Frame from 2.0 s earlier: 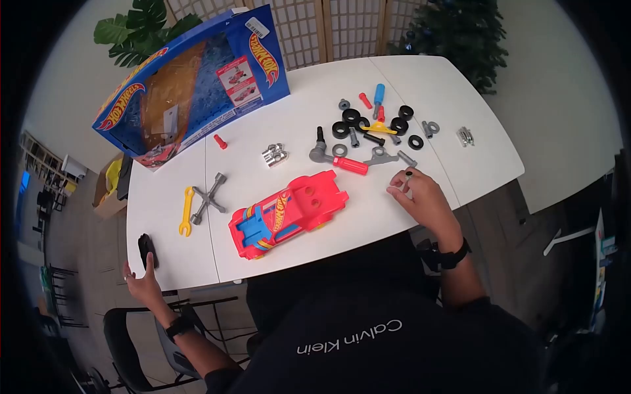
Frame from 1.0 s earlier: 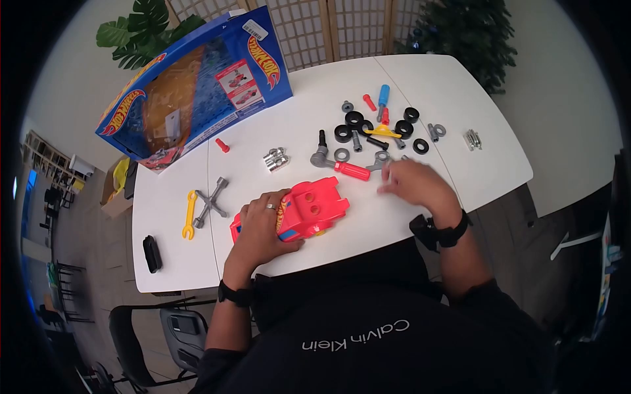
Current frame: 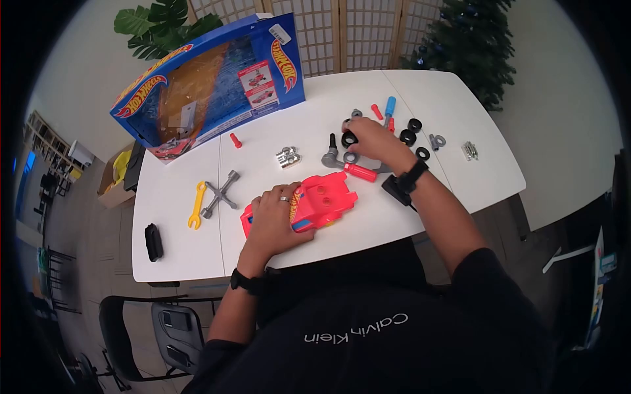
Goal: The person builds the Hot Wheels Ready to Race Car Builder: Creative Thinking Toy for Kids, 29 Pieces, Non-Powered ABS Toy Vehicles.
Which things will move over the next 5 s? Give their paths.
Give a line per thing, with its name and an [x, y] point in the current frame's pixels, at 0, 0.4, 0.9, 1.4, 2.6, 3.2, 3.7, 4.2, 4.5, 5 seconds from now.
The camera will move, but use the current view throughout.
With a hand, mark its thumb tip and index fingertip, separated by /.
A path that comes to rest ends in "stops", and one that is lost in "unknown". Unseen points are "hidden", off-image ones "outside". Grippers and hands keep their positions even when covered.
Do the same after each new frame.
red and yellow toy car body: [300, 209] [298, 207] [283, 189] [293, 215] [285, 241] [300, 239] [299, 242] [296, 242] [297, 242] [303, 239]
black toy wheel: [349, 125] [363, 127] [342, 122] [302, 197] [280, 205] [291, 203] stops
black wheel rim ring: [422, 154] [422, 154] [422, 154] [422, 154] [425, 153] [293, 202] [295, 205] [295, 206] [294, 206] [301, 203]
black toy bolt: [383, 148] [383, 148] [383, 148] [383, 148] [383, 148] [383, 148] [383, 148] [383, 148] [383, 148] [319, 181]
left hand: [313, 229]/[298, 183] [312, 228]/[296, 182] [301, 211]/[268, 159] [312, 222]/[278, 172] [265, 214]/[290, 206] [287, 212]/[290, 196] [283, 205]/[301, 195] [278, 204]/[298, 205] [276, 205]/[296, 204] [286, 202]/[294, 198]
right hand: [352, 147]/[345, 130] [359, 121]/[370, 111] [344, 134]/[352, 108] [302, 211]/[317, 174] [426, 161]/[428, 151] [300, 212]/[288, 189] [300, 195]/[298, 193] [334, 163]/[345, 169] [391, 153]/[396, 147] [335, 183]/[329, 170]

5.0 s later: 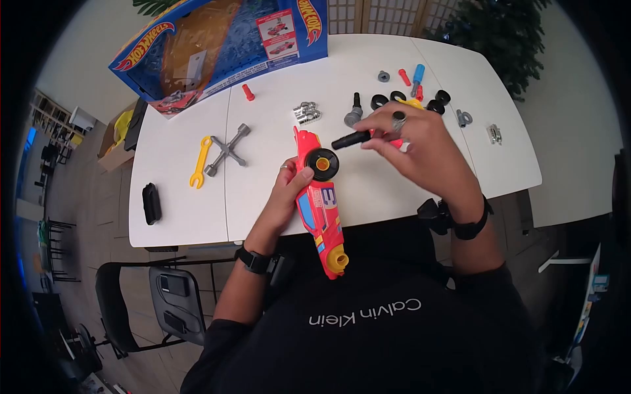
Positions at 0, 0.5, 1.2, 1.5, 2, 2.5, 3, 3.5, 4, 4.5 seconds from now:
red and yellow toy car body: [319, 205] [322, 204] [323, 205] [323, 205] [322, 204] [312, 211] [309, 171] [286, 208] [307, 206] [325, 217]
black toy wheel: [320, 164] [324, 164] [326, 164] [325, 164] [324, 164] [308, 175] hidden hidden hidden [289, 190]
black toy wheel: [435, 106] [435, 106] [435, 106] [435, 106] [435, 106] [435, 106] [435, 106] [436, 108] [409, 122] [321, 186]
black wheel rim ring: [322, 164] [317, 168] [316, 168] [315, 169] [318, 168] [323, 179] hidden hidden hidden hidden
black toy bolt: [350, 140] [322, 166] [322, 165] [319, 168] [315, 172] [312, 175] hidden hidden hidden hidden
left hand: [306, 161]/[313, 157] [309, 162]/[311, 158] [312, 165]/[310, 158] [312, 164]/[311, 159] [312, 165]/[312, 159] [293, 178]/[306, 157] [260, 165]/[268, 140] [233, 177]/[267, 155] [266, 171]/[295, 163] [295, 198]/[300, 166]
right hand: [370, 144]/[364, 128] [327, 163]/[324, 157] [311, 177]/[332, 160] [322, 178]/[333, 162] [339, 167]/[332, 160] [328, 183]/[332, 143] [327, 208]/[353, 160] [446, 111]/[444, 102] [406, 141]/[420, 114] [325, 213]/[320, 158]

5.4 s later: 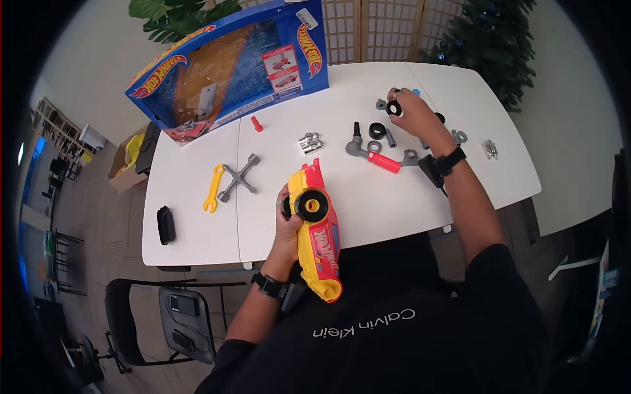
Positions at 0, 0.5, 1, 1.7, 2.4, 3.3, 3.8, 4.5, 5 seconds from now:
black toy wheel: [287, 207] [286, 207] [290, 206] [286, 207] [287, 217] [281, 218] [274, 212] stops
black toy wheel: [312, 205] [306, 203] [313, 202] [306, 204] [323, 218] [316, 219] [300, 198] [305, 198] [308, 197]
black wheel rim ring: [393, 108] [314, 202] [319, 202] [309, 204] [327, 219] [320, 220] [303, 197] [309, 197] [311, 197]
black toy bolt: [356, 129] [356, 129] [356, 129] [356, 129] [356, 129] [334, 163] [312, 200] [304, 201] [314, 197]
left hand: [293, 214]/[298, 179] [297, 211]/[293, 181] [305, 210]/[301, 180] [292, 214]/[293, 183] [312, 229]/[298, 195] [300, 229]/[296, 198] [284, 206]/[301, 193] [292, 207]/[295, 193] [298, 210]/[295, 193]
right hand: [392, 118]/[390, 102] [321, 218]/[309, 187] [338, 206]/[311, 208] [365, 185]/[362, 156] [378, 189]/[385, 178] [353, 121]/[355, 116] [313, 212]/[316, 193] [320, 200]/[310, 192] [330, 205]/[331, 192]

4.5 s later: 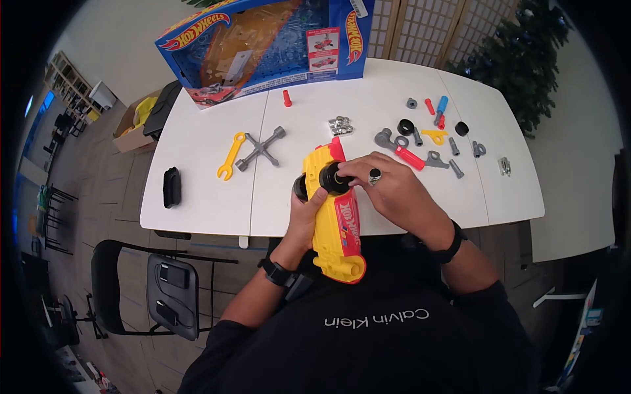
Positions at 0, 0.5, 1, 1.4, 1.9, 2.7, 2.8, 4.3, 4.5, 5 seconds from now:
red and yellow toy car body: [333, 214] [335, 214] [337, 216] [338, 215] [341, 216] [328, 189] [337, 178] [359, 195] [353, 194] [349, 195]
black toy wheel: [301, 188] [302, 187] [304, 187] [304, 187] [307, 189] [279, 188] [281, 178] hidden hidden hidden
black toy wheel: [333, 177] [337, 178] [340, 182] [341, 182] [346, 187] [323, 151] [328, 133] hidden [317, 170] [312, 168]
black wheel rim ring: [338, 177] [341, 178] [345, 182] [347, 181] [350, 188] [328, 146] [333, 128] hidden hidden hidden
black toy bolt: [341, 177] [343, 178] [350, 182] [353, 181] [344, 165] [331, 143] [337, 126] hidden hidden hidden
left hand: [322, 184]/[323, 171] [327, 188]/[323, 172] [332, 191]/[321, 170] [335, 190]/[322, 169] [340, 195]/[321, 170] [302, 172]/[281, 159] [295, 171]/[281, 148] [372, 222]/[360, 163] [361, 236]/[360, 168] [356, 224]/[359, 166]
right hand: [359, 179]/[351, 169] [365, 186]/[366, 174] [353, 192]/[356, 169] [359, 193]/[362, 175] [359, 192]/[362, 178] [356, 243]/[360, 199] [377, 221]/[376, 186] [446, 166]/[450, 167] [455, 170]/[459, 171] [434, 171]/[440, 170]

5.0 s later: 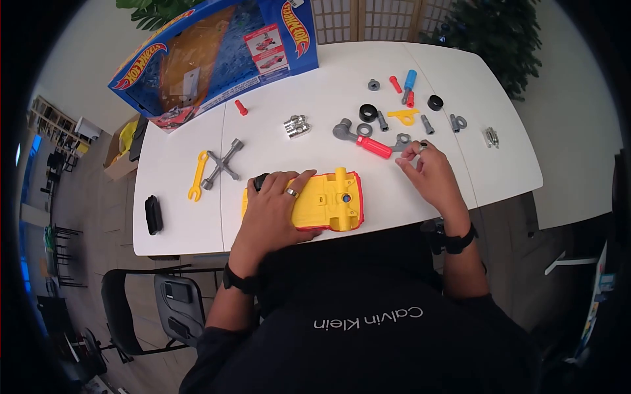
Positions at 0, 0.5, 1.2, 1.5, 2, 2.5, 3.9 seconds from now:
red and yellow toy car body: [305, 202] [302, 202] [299, 207] [302, 206] [298, 194] [307, 169] [310, 220]
black toy wheel: [261, 181] [258, 183] [260, 181] [265, 181] [248, 186] hidden hidden
black toy wheel: [368, 112] [368, 112] [368, 112] [368, 112] [359, 118] [348, 185] [308, 169]
left hand: [318, 230]/[310, 170] [317, 228]/[308, 170] [313, 232]/[310, 174] [315, 232]/[315, 176] [315, 219]/[294, 162] [325, 203]/[296, 172] [311, 201]/[295, 162]
right hand: [400, 159]/[408, 157] [341, 234]/[337, 152] [349, 235]/[332, 180] [373, 115]/[365, 98] [357, 134]/[365, 104] [339, 204]/[359, 167] [377, 131]/[364, 121]

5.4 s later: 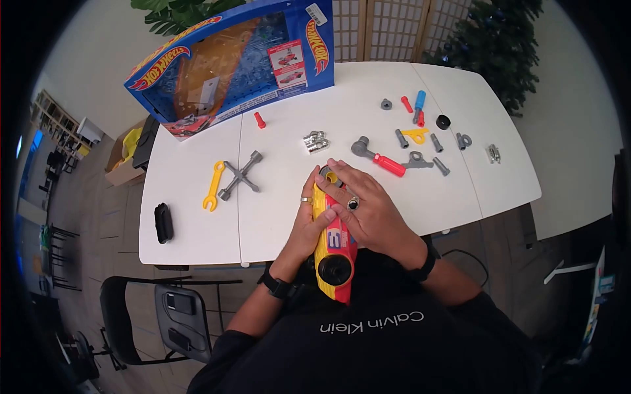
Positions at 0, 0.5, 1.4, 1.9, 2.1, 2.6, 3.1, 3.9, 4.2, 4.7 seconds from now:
red and yellow toy car body: [334, 235] [335, 235] [338, 233] [339, 234] [338, 234] [338, 234] [338, 235] [344, 237] [344, 233] [324, 244]
black toy wheel: [334, 269] [332, 271] [336, 269] [337, 268] [337, 268] [338, 269] [338, 269] [347, 270] [367, 276] [358, 279]
black toy wheel: [329, 177] [331, 180] [337, 178] [339, 179] [337, 180] [339, 179] [338, 180] [342, 182] [356, 185] [359, 194]
gray wheel rim ring: [331, 176] [331, 178] [337, 177] [341, 178] [340, 178] [341, 177] [340, 178] [345, 180] [364, 184] hidden
gray toy bolt: [436, 142] [436, 142] [367, 164] [346, 176] [344, 178] [343, 176] [343, 178] [362, 182] [368, 184] hidden
left hand: [335, 207]/[318, 168] [334, 205]/[325, 173] [338, 207]/[324, 168] [341, 206]/[326, 166] [339, 206]/[323, 166] [342, 207]/[325, 167] [342, 208]/[326, 167] [350, 208]/[324, 167] [342, 219]/[295, 174] [288, 223]/[351, 201]
right hand: [334, 203]/[321, 179] [430, 139]/[434, 131] [391, 165]/[382, 150] [350, 178]/[348, 173] [348, 180]/[355, 175] [354, 186]/[363, 170] [362, 180]/[349, 169] [363, 187]/[362, 172] [350, 208]/[362, 176] [354, 213]/[350, 181]

